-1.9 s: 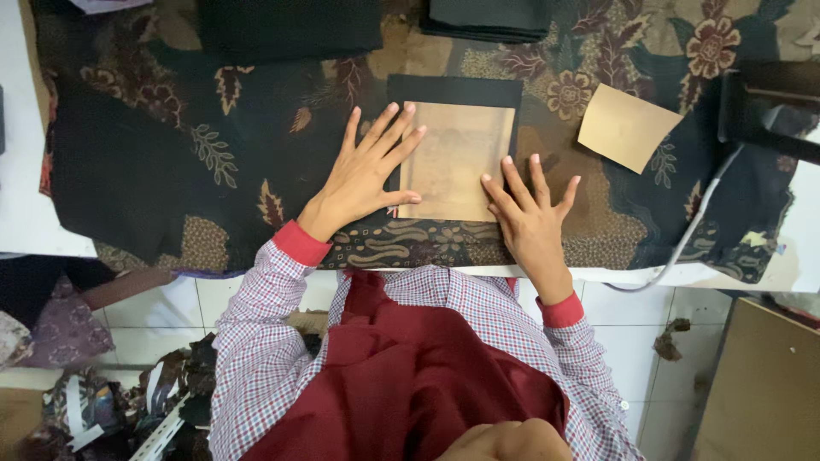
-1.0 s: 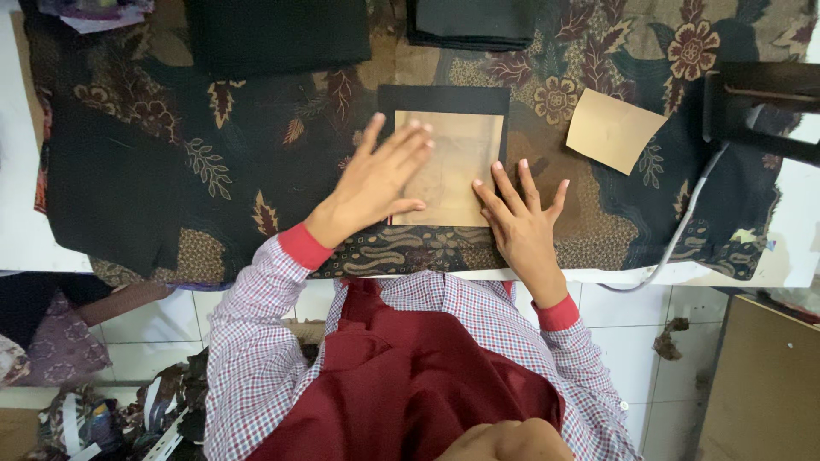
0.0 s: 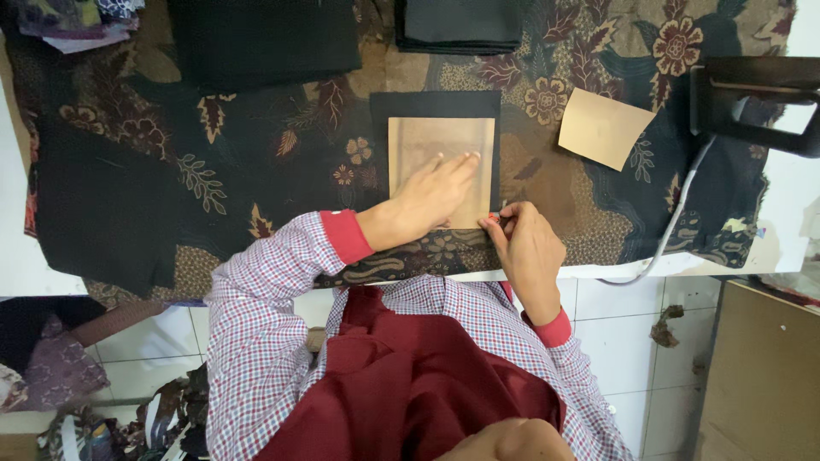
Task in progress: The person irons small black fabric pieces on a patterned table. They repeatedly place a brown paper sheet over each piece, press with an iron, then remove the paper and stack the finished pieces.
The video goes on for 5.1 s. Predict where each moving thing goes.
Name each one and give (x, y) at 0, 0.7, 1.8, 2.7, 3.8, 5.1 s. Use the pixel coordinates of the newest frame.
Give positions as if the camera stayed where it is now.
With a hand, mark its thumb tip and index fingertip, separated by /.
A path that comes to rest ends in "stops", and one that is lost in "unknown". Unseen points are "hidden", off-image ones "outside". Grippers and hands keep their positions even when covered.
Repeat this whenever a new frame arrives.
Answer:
clothes iron: (756, 102) (756, 102) (535, 241) (506, 190) (555, 259) (756, 112)
small brown paper square: (603, 128) (603, 128) (603, 128) (603, 128) (603, 128) (519, 182)
left hand: (445, 212)/(474, 168) (470, 210)/(495, 187) (455, 217)/(493, 187) (445, 214)/(469, 171) (440, 207)/(493, 149) (443, 215)/(489, 150)
right hand: (484, 220)/(509, 214) (503, 220)/(515, 217) (548, 233)/(575, 241) (528, 175)/(562, 184) (578, 252)/(601, 236) (525, 209)/(496, 179)

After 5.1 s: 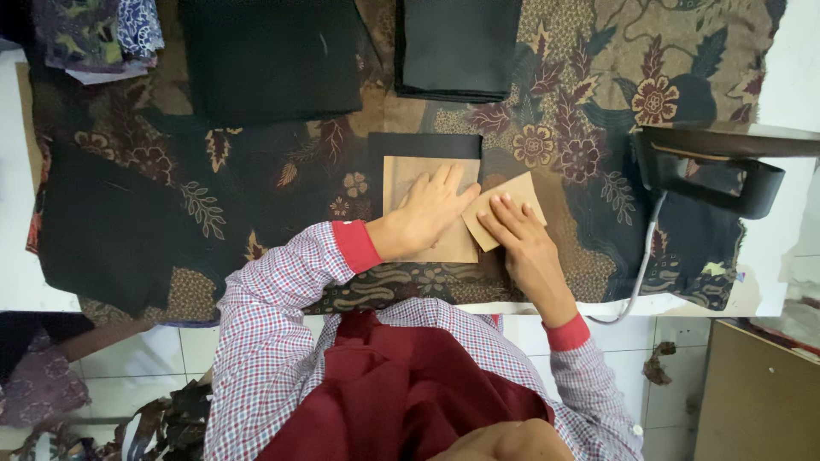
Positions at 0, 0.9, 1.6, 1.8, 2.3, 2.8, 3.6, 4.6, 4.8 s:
clothes iron: (709, 166) (709, 166) (709, 166) (709, 166) (709, 166) (709, 166) (651, 159) (413, 254) (407, 242)
small brown paper square: (504, 211) (568, 107) (574, 123) stops
black fabric piece with red patterned trim: (425, 145) (425, 145) (425, 145) (425, 145) (421, 139) (429, 137) (417, 142) (391, 154) (399, 166)
left hand: (432, 240)/(477, 182) (413, 234)/(421, 154) (361, 215)/(363, 184) (375, 232)/(362, 205) (387, 242)/(386, 194) (391, 235)/(398, 182) (390, 223)/(400, 176) (393, 184)/(411, 178) (394, 165)/(410, 165)
right hand: (510, 237)/(483, 208) (564, 154)/(554, 109) (418, 240)/(407, 199) (418, 241)/(408, 198) (419, 242)/(408, 199) (426, 238)/(414, 201) (678, 175)/(692, 160) (419, 251)/(449, 245) (415, 235)/(443, 230)

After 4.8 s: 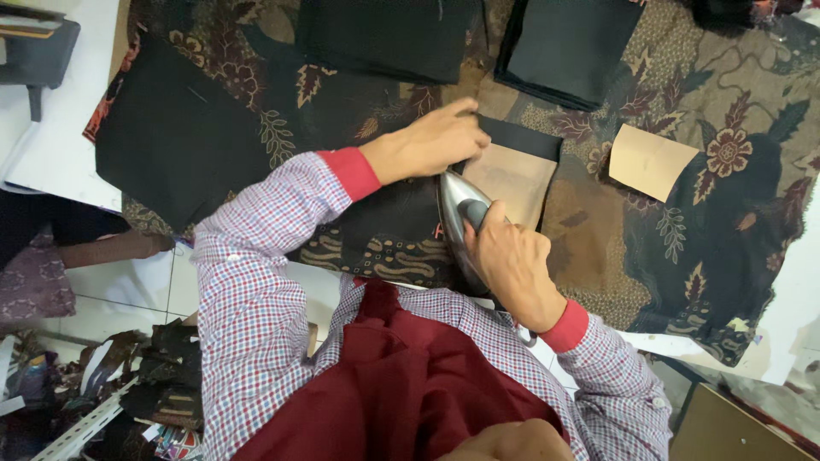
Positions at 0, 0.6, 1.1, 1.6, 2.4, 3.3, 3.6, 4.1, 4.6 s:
clothes iron: (468, 228) (465, 213) (485, 179) (614, 196) (776, 224) stops
small brown paper square: (651, 161) (651, 161) (651, 161) (651, 161) (655, 155) (456, 175) (462, 162) (494, 139) (705, 157)
left hand: (457, 154)/(471, 159) (490, 123)/(494, 118) (442, 171)/(447, 164) (443, 219)/(450, 210) (460, 228)/(460, 217) (478, 249)/(480, 239) (480, 249)/(484, 238) (490, 231)/(494, 224) (525, 209)/(542, 198)
right hand: (467, 225)/(497, 228) (468, 208)/(497, 213) (485, 160)/(516, 168) (644, 207)/(674, 207) (637, 187)/(642, 146) (469, 207)/(439, 190) (477, 193)/(443, 177) (529, 170)/(505, 142) (563, 187)/(571, 179)

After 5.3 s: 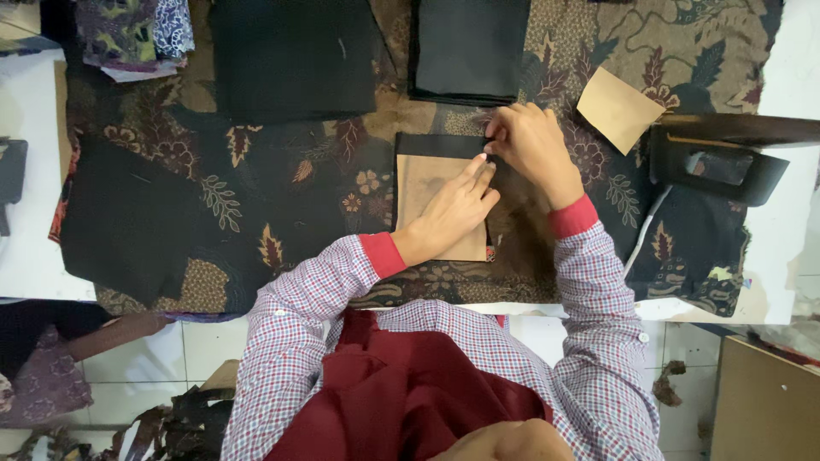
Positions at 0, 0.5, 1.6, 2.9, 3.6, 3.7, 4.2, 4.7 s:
clothes iron: (717, 154) (717, 154) (717, 154) (525, 189) (534, 193) stops
black fabric piece with red patterned trim: (443, 145) (442, 145) (443, 162) (441, 163) (414, 158) stops
left hand: (482, 202)/(486, 191) (479, 204)/(484, 192) (471, 209)/(483, 184) (468, 221)/(476, 199) (388, 184)/(381, 163) (390, 186)/(383, 163) (388, 188)/(388, 166) (391, 189)/(391, 168)
right hand: (488, 147)/(494, 134) (495, 156)/(499, 145) (497, 175)/(495, 156) (506, 177)/(543, 173) (419, 198)/(405, 175) (416, 195)/(401, 174) (411, 158)/(408, 140) (396, 161)/(401, 143)

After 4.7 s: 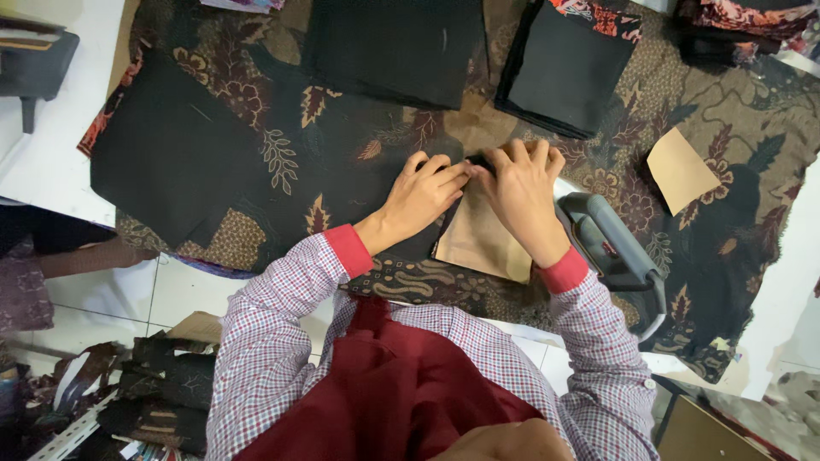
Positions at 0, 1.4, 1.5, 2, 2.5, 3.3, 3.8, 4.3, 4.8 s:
clothes iron: (602, 241) (573, 211) (569, 196) (533, 179) (568, 216) (768, 234) stops
small brown paper square: (682, 170) (682, 170) (682, 170) (682, 170) (682, 170) (682, 170) (570, 178) (530, 220) (515, 203)
black fabric piece with red patterned trim: (482, 164) (497, 183) stops
left hand: (457, 194)/(466, 175) (459, 204)/(463, 182) stops
right hand: (479, 171)/(488, 155) (554, 190)/(602, 200) (540, 176)/(588, 182) (489, 182)/(531, 172) (529, 213)/(574, 214) (688, 245)/(714, 249) (563, 208)/(551, 175) (521, 241)/(503, 207) (492, 223)/(483, 187)

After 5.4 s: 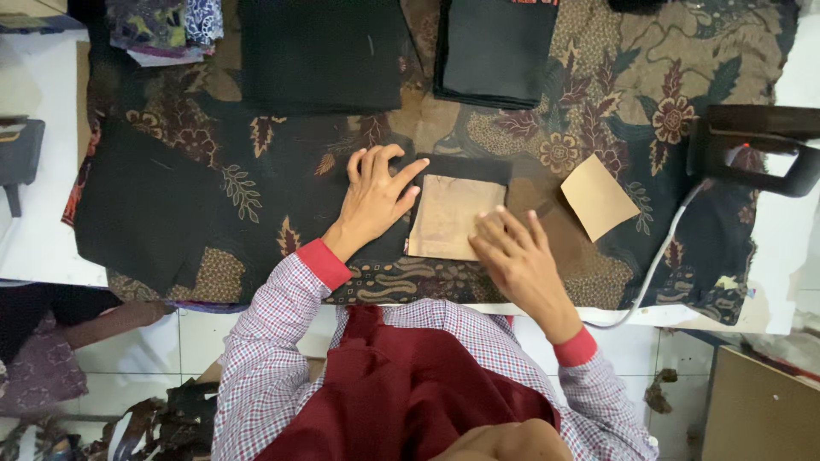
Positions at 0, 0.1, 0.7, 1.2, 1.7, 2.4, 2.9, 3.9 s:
large brown paper template: (456, 216) (456, 219) (639, 161) stops
black fabric piece with red patterned trim: (464, 170) (464, 170) (464, 170) (449, 208) (452, 203) (497, 26) stops
left hand: (414, 191)/(422, 161) (413, 188)/(422, 161) (396, 237)/(390, 231) (398, 246)/(413, 240) (421, 220)/(422, 212) outside outside (456, 91)/(450, 80)
right hand: (486, 263)/(476, 230) (491, 268)/(472, 243) (553, 244)/(553, 232) (500, 257)/(496, 242) (490, 259)/(495, 242) outside outside (524, 106)/(534, 84)

